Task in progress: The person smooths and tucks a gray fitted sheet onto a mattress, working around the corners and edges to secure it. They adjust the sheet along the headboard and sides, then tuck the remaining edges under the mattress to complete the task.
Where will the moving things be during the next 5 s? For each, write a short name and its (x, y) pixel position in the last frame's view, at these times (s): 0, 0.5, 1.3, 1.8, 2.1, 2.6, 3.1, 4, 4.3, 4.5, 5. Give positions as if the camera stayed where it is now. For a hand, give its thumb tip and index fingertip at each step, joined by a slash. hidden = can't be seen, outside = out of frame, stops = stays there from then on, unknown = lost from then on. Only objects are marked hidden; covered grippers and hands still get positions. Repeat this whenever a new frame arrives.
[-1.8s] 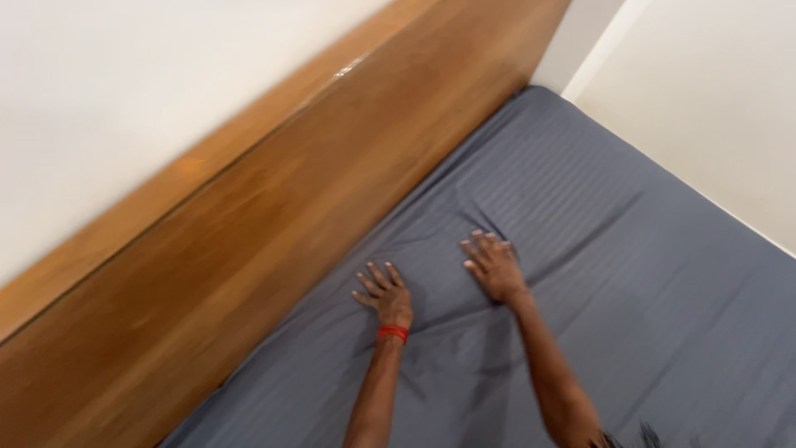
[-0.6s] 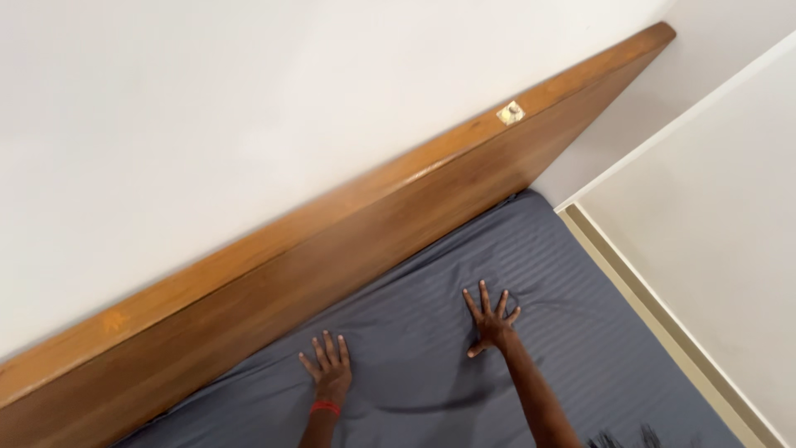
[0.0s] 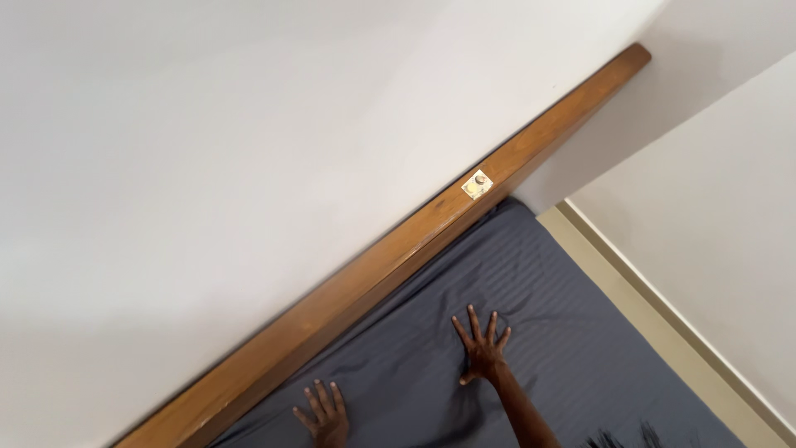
gray striped fitted sheet: (473, 361) (473, 361) (473, 361) (473, 361) (473, 361) (405, 402) (392, 377) (417, 423) (430, 418) (433, 417) (416, 434)
left hand: (337, 392)/(330, 368) (344, 385)/(338, 373) (387, 394)/(378, 366) (452, 422)/(423, 408) (460, 385)/(432, 371) (450, 294)/(435, 291) (440, 286)/(430, 276) (427, 244)/(417, 241) (450, 244)/(436, 235) (448, 220)/(444, 214) (420, 257)/(405, 256)
right hand: (463, 389)/(453, 320) (466, 390)/(458, 322) (463, 358)/(465, 304) (479, 347)/(470, 322) (483, 329)/(474, 304) (513, 219)/(503, 201) (503, 181)/(505, 182) (560, 208)/(552, 208) (573, 229)/(565, 227) (569, 228)/(562, 226) (565, 222)/(556, 220)

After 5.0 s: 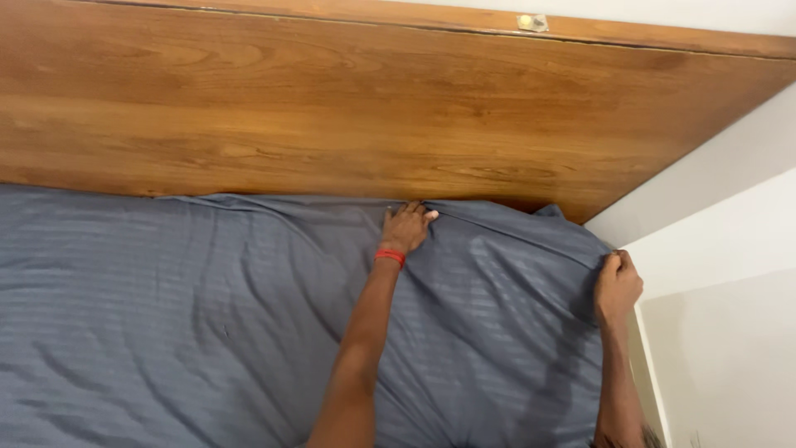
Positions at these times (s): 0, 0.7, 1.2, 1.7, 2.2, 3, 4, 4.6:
gray striped fitted sheet: (298, 321) (264, 317) (245, 308) (294, 332) (294, 342) (291, 344) (257, 334) (222, 346)
left hand: (434, 212)/(423, 208) (427, 214)/(421, 221) (416, 224)/(408, 222) (393, 223)/(391, 219) (379, 173)/(376, 170) (385, 223)/(388, 213) (384, 223)/(381, 212) (343, 215)/(334, 217)
right hand: (616, 253)/(610, 252) (569, 235)/(577, 218) (423, 213)/(425, 214) (427, 213)/(417, 219) (449, 244)/(470, 274) (472, 226)/(479, 217) (482, 238)/(479, 224) (469, 241)/(456, 243)

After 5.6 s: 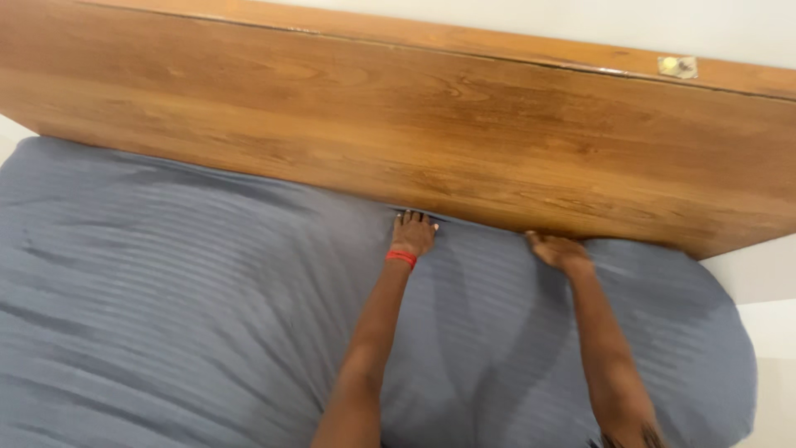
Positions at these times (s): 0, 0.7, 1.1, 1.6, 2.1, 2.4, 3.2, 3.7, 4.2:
gray striped fitted sheet: (342, 317) (361, 315) (382, 308) (404, 294) (402, 301) (420, 301) (419, 324) (379, 304) (335, 293)
left hand: (437, 225)/(424, 213) (450, 228)/(437, 234) (456, 228)/(448, 222) (502, 245)/(488, 223) (555, 253)/(533, 242) (561, 256)/(554, 238) (538, 374)/(511, 333) (585, 344)/(590, 342) (419, 253)/(418, 226)
right hand: (528, 231)/(539, 227) (685, 261)/(690, 271) (730, 272)/(728, 277) (706, 265)/(715, 262) (670, 262)/(671, 266) (686, 275)/(689, 272) (658, 330)/(693, 313) (698, 307)/(696, 306) (634, 259)/(645, 249)

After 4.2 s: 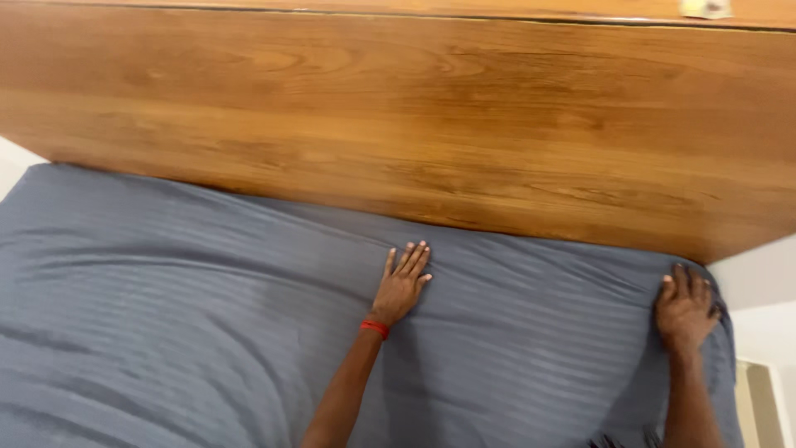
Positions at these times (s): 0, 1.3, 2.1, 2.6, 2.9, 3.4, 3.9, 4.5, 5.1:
gray striped fitted sheet: (342, 324) (310, 323) (353, 421) (353, 421) (353, 421) (116, 364) (44, 286) (355, 336) (355, 336)
left hand: (430, 276)/(427, 248) (489, 246)/(463, 220) outside (342, 425)/(323, 395) (245, 445)/(210, 430) (242, 307)/(232, 278) (121, 263)/(94, 242) (168, 366)/(164, 296) (212, 369)/(194, 302)
right hand: (662, 272)/(673, 260) (648, 239)/(659, 239) (679, 376)/(710, 349) outside/(749, 438) (705, 442)/(726, 411) (372, 296)/(375, 268) (378, 294)/(386, 269) (379, 312)/(392, 291) (403, 299)/(415, 281)

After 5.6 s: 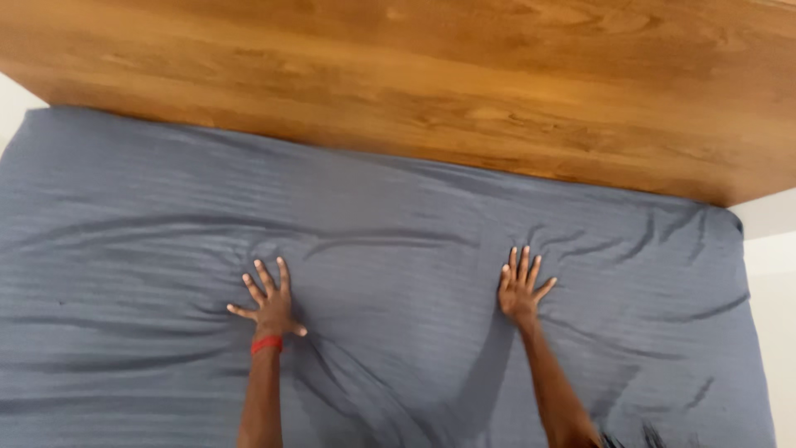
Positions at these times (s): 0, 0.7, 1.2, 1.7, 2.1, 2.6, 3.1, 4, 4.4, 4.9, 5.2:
gray striped fitted sheet: (373, 292) (373, 292) (373, 292) (373, 292) (373, 292) (373, 292) (373, 292) (373, 292) (373, 292) outside outside
left hand: (307, 332)/(279, 258) (271, 370)/(273, 341) (259, 436)/(248, 407) outside outside outside outside outside outside outside outside
right hand: (502, 268)/(513, 246) (433, 393)/(446, 368) outside outside outside outside outside outside outside outside outside

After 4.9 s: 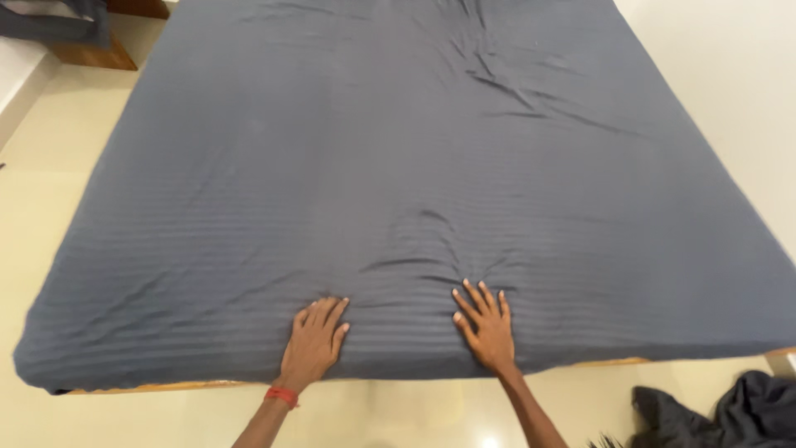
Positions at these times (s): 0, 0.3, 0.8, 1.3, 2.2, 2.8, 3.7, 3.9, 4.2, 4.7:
gray striped fitted sheet: (404, 193) (391, 221) (383, 222) (381, 226) (334, 222) (324, 203) (251, 213) (246, 212) (227, 175) (250, 157)
left hand: (346, 325)/(343, 300) (346, 307)/(345, 292) (293, 271)/(289, 266) (273, 297)/(284, 293) (235, 304)/(226, 310) (7, 249)/outside outside outside outside (18, 194)/(34, 198)
right hand: (455, 316)/(455, 290) (466, 293)/(462, 278) (473, 294)/(471, 283) (502, 287)/(504, 295) (430, 324)/(436, 320) (417, 311)/(422, 304) (337, 323)/(360, 296) (254, 293)/(268, 276) (235, 284)/(253, 269) (124, 237)/(144, 226)

